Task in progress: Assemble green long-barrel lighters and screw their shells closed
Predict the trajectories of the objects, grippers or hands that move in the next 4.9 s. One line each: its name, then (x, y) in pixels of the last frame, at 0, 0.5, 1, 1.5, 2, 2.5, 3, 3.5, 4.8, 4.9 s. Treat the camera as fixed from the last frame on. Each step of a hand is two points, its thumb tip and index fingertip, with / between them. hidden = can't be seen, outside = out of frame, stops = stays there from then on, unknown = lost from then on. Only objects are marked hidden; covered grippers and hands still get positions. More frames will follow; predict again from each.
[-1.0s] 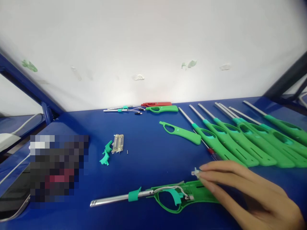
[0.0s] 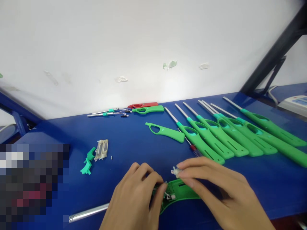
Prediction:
open green lighter with metal barrel: (153, 195) (155, 197) (155, 198) (155, 198) (155, 199) (155, 199) (156, 199) (156, 200) (158, 205) (158, 205)
clear plastic gas tank: (181, 172) (181, 179) (181, 186) (180, 183) (180, 184) (180, 187) (178, 189) stops
left hand: (157, 182)/(163, 187) (150, 183)/(162, 184) (150, 186)/(167, 179) (152, 188)/(167, 179) (153, 188)/(167, 181) (154, 188)/(166, 191) (152, 192)/(156, 205) (149, 194)/(154, 211) (154, 189)/(165, 196) (154, 190)/(165, 196)
right hand: (188, 176)/(178, 177) (186, 180)/(180, 187) (186, 187)/(181, 208) (186, 186)/(179, 203) (185, 187)/(178, 205) (186, 187)/(177, 207) stops

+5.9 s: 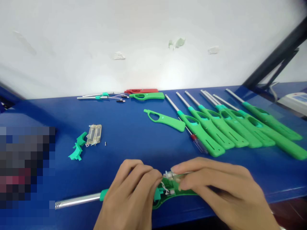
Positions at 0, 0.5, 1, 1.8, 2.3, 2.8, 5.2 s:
clear plastic gas tank: (180, 178) (182, 177) (184, 174) (186, 176) (184, 178) (184, 181) hidden
green lighter shell half: (166, 120) (166, 120) (166, 120) (166, 120) (166, 120) (166, 120) (166, 130)
left hand: (150, 178)/(164, 182) (153, 180)/(165, 182) (155, 182)/(166, 168) (159, 183)/(172, 168) stops
right hand: (186, 177)/(180, 192) (181, 177)/(179, 178) (183, 171)/(177, 174) (183, 173)/(178, 176) (181, 177)/(176, 181) (186, 185)/(171, 183) (176, 137)/(160, 127)

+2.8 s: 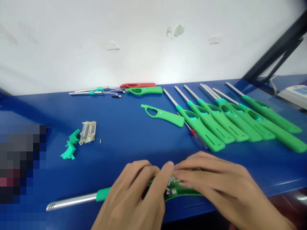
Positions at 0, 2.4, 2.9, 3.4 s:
open green lighter with metal barrel: (152, 190) hidden (131, 177) (135, 176)
green lighter shell half: (164, 115) (170, 127) (167, 151) (165, 176)
right hand: (185, 183)/(169, 181) (175, 133)/(158, 122) unknown

